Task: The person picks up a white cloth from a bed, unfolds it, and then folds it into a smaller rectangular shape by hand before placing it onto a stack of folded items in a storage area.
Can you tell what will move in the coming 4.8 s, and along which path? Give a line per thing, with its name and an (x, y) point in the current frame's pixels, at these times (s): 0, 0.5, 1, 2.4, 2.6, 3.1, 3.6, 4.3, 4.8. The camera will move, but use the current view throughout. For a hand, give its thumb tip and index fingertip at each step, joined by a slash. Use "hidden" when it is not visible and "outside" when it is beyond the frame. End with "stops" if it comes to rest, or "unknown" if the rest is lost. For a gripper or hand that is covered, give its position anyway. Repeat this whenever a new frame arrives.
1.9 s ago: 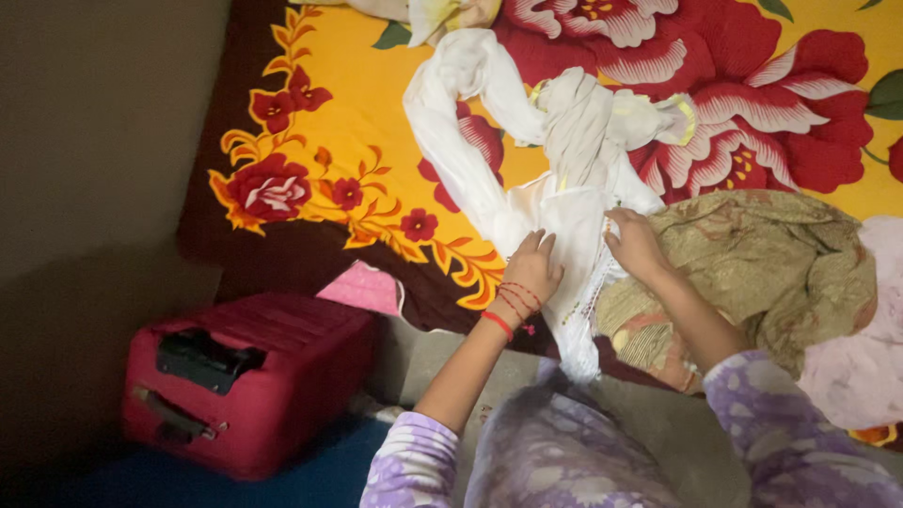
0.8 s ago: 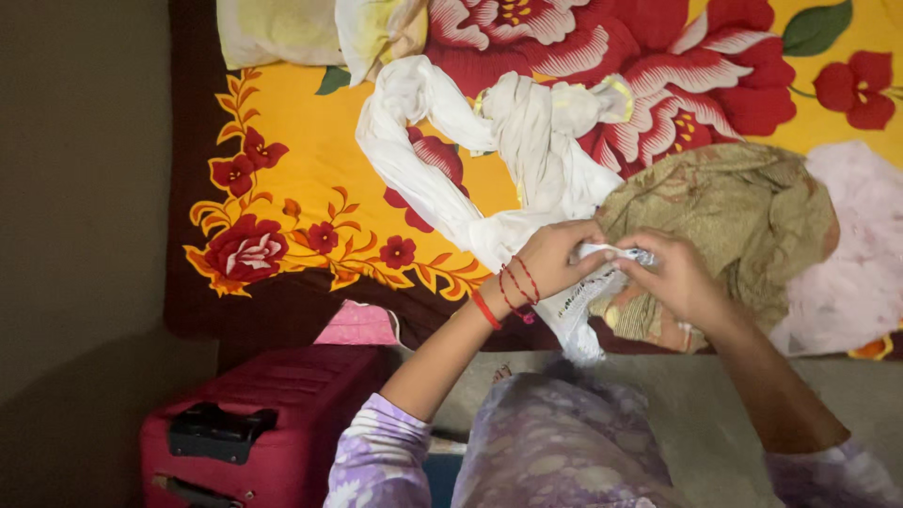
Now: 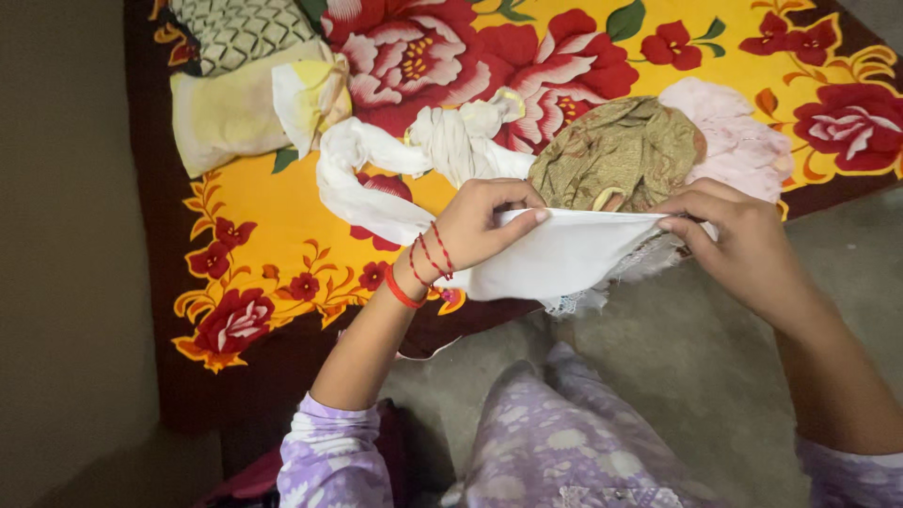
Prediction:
white cloth with lace fringe: (543, 257) (597, 284) (670, 286) (741, 306) (649, 283) (715, 279) (598, 252) (604, 261) (675, 269)
left hand: (540, 216)/(538, 214) (571, 248)/(558, 248) (714, 194)/(686, 198) outside/(877, 240) (885, 234)/(850, 231) (718, 246)/(696, 249) (807, 187)/(788, 181) (835, 231)/(815, 221) (665, 217)/(631, 213)
right hand: (665, 226)/(662, 213) (873, 220)/(872, 210) outside outside outside outside (900, 229)/outside (863, 245)/(871, 223) outside

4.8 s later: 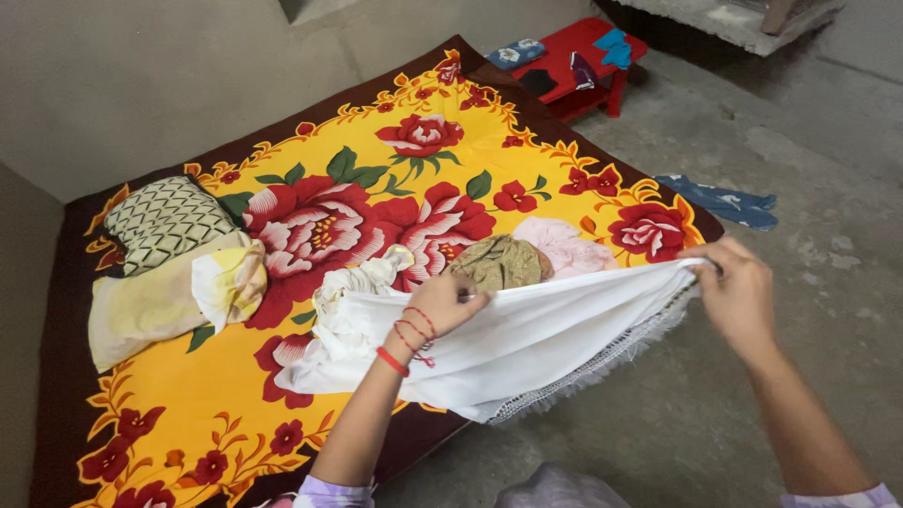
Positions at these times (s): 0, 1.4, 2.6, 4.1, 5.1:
white cloth with lace fringe: (508, 339) (508, 357) (510, 352) (530, 318) (555, 343)
left hand: (488, 299)/(471, 302) (585, 290)/(565, 283) (523, 250)/(515, 251) (457, 258)/(453, 258) (519, 319)/(510, 308)
right hand: (695, 266)/(685, 252) (625, 291)/(623, 278) (623, 280)/(618, 268) (721, 254)/(721, 246) (759, 289)/(756, 283)

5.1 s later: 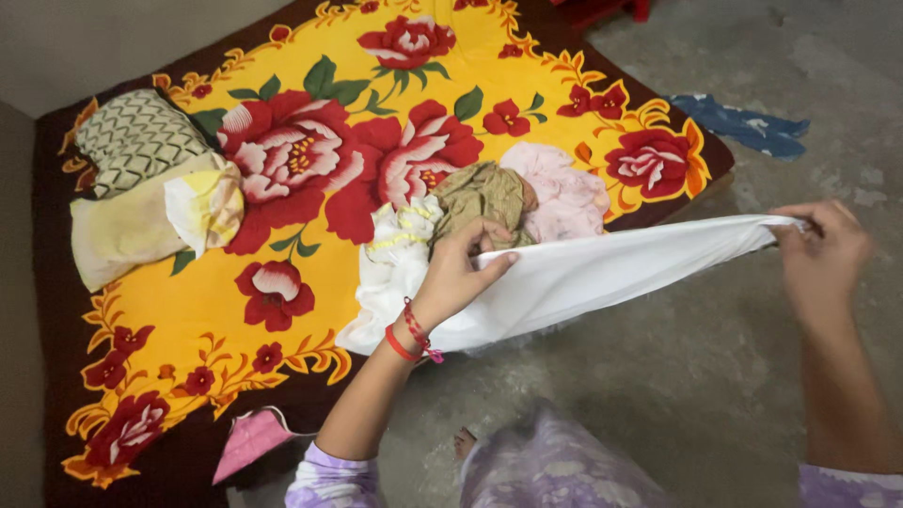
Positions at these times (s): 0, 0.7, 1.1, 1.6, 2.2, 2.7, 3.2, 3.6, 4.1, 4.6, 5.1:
white cloth with lace fringe: (550, 282) (554, 326) (567, 358) (614, 363) (647, 397) (651, 474) outside outside outside outside outside
left hand: (511, 257)/(502, 246) (501, 376)/(477, 376) (520, 410)/(499, 412) (635, 462)/(609, 471) outside outside outside outside outside outside outside
right hand: (778, 228)/(776, 222) (813, 312)/(816, 308) (826, 362)/(827, 362) (840, 319)/(840, 316) (838, 317)/(840, 315) (805, 370)/(807, 370) (820, 430)/(813, 426) outside outside outside outside

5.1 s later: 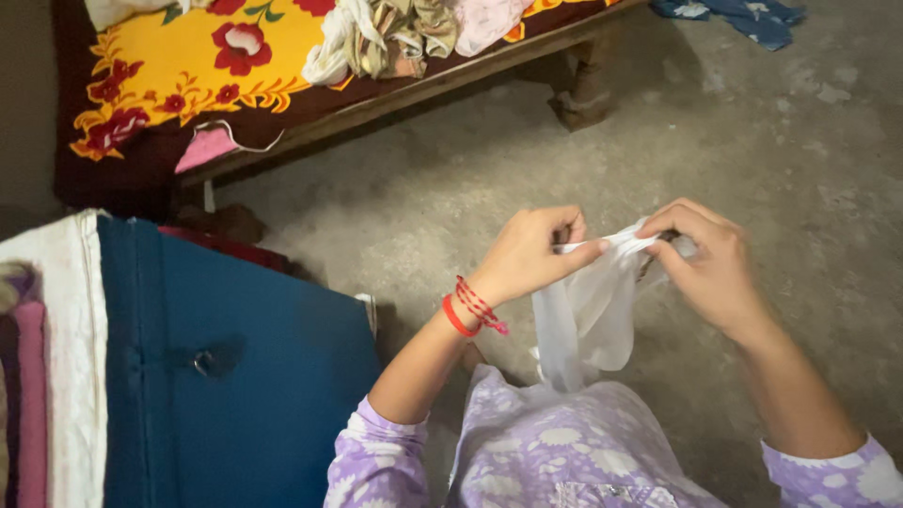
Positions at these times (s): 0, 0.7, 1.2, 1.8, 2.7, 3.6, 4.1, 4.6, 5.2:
white cloth with lace fringe: (593, 296) (540, 272) (507, 286) (481, 270) (542, 160) (467, 118) (446, 98) (467, 41) outside
left hand: (599, 247)/(569, 247) (454, 250)/(439, 255) (473, 179)/(469, 187) (534, 191)/(538, 189) (486, 147)/(468, 151) (431, 30)/(426, 35) (448, 28)/(447, 31) (441, 19)/(432, 30) outside
right hand: (649, 245)/(647, 232) (755, 220)/(753, 196) (665, 237)/(667, 221) (553, 223)/(549, 212) (619, 83)/(600, 69) (518, 33)/(507, 21) (476, 48)/(466, 41) outside outside

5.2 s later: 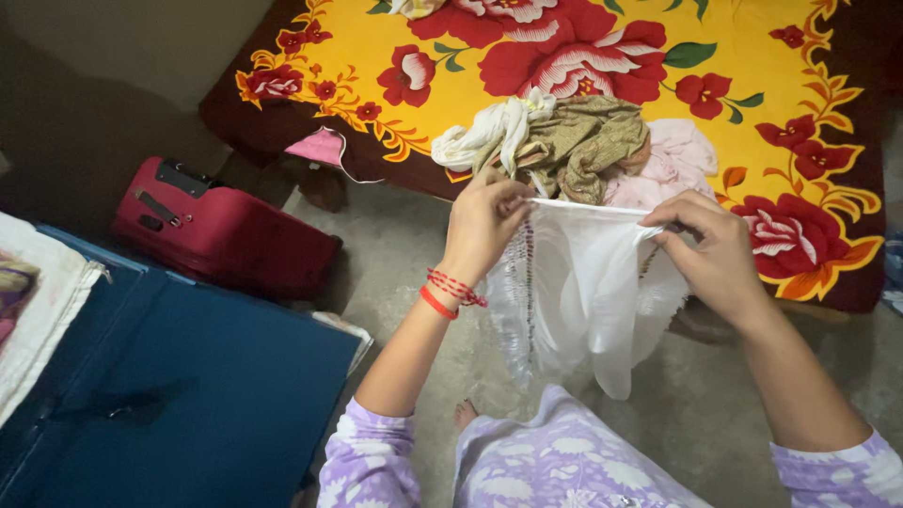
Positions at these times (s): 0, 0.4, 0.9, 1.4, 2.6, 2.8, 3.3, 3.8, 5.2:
white cloth with lace fringe: (586, 282) (571, 265) (475, 232) (391, 136) (390, 98) (392, 99) (391, 104) (395, 104) (398, 102)
left hand: (533, 210)/(527, 197) (545, 178)/(541, 170) (488, 128)/(497, 126) (406, 22)/(406, 11) (383, 30)/(384, 19) (386, 41)/(386, 34) (389, 63)/(387, 53) (405, 87)/(412, 78) (422, 86)/(430, 82)
right hand: (656, 238)/(648, 223) (614, 224)/(604, 211) (499, 176)/(493, 163) (401, 78)/(406, 70) (390, 56)/(390, 47) (390, 57)/(389, 48) (402, 87)/(398, 78) (412, 81)/(407, 61) (439, 78)/(436, 73)

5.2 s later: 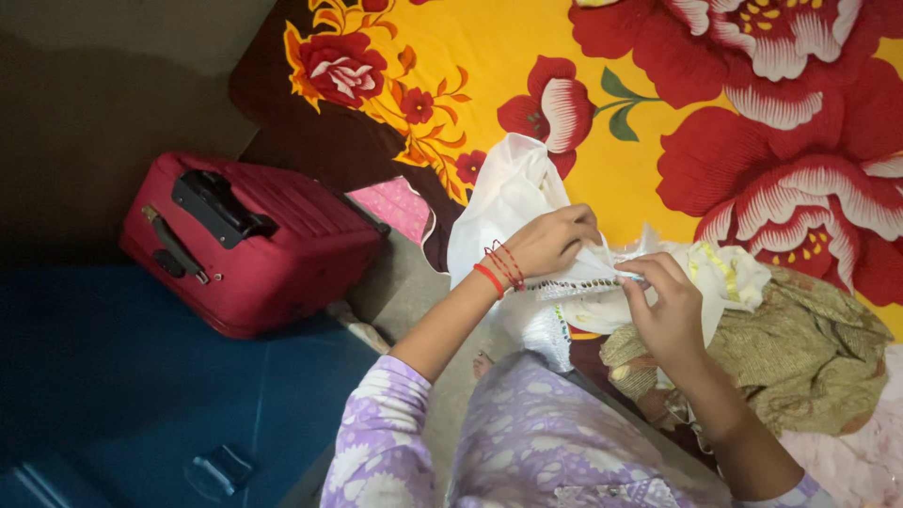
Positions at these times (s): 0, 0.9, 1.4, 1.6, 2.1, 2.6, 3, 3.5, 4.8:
white cloth with lace fringe: (533, 275) (552, 312) (546, 372) (540, 399) (549, 437) (568, 463) (577, 484) outside outside
left hand: (577, 242)/(593, 242) (544, 303)/(538, 296) (544, 413)/(524, 386) (533, 441)/(514, 415) (520, 464)/(507, 441) (523, 501)/(503, 484) outside/(532, 495) outside outside/(655, 506)
right hand: (623, 279)/(620, 266) (646, 309)/(647, 297) (654, 370)/(655, 358) (659, 404)/(662, 392) (697, 480)/(705, 472) (738, 493)/(744, 490) (762, 502)/(771, 501) outside outside

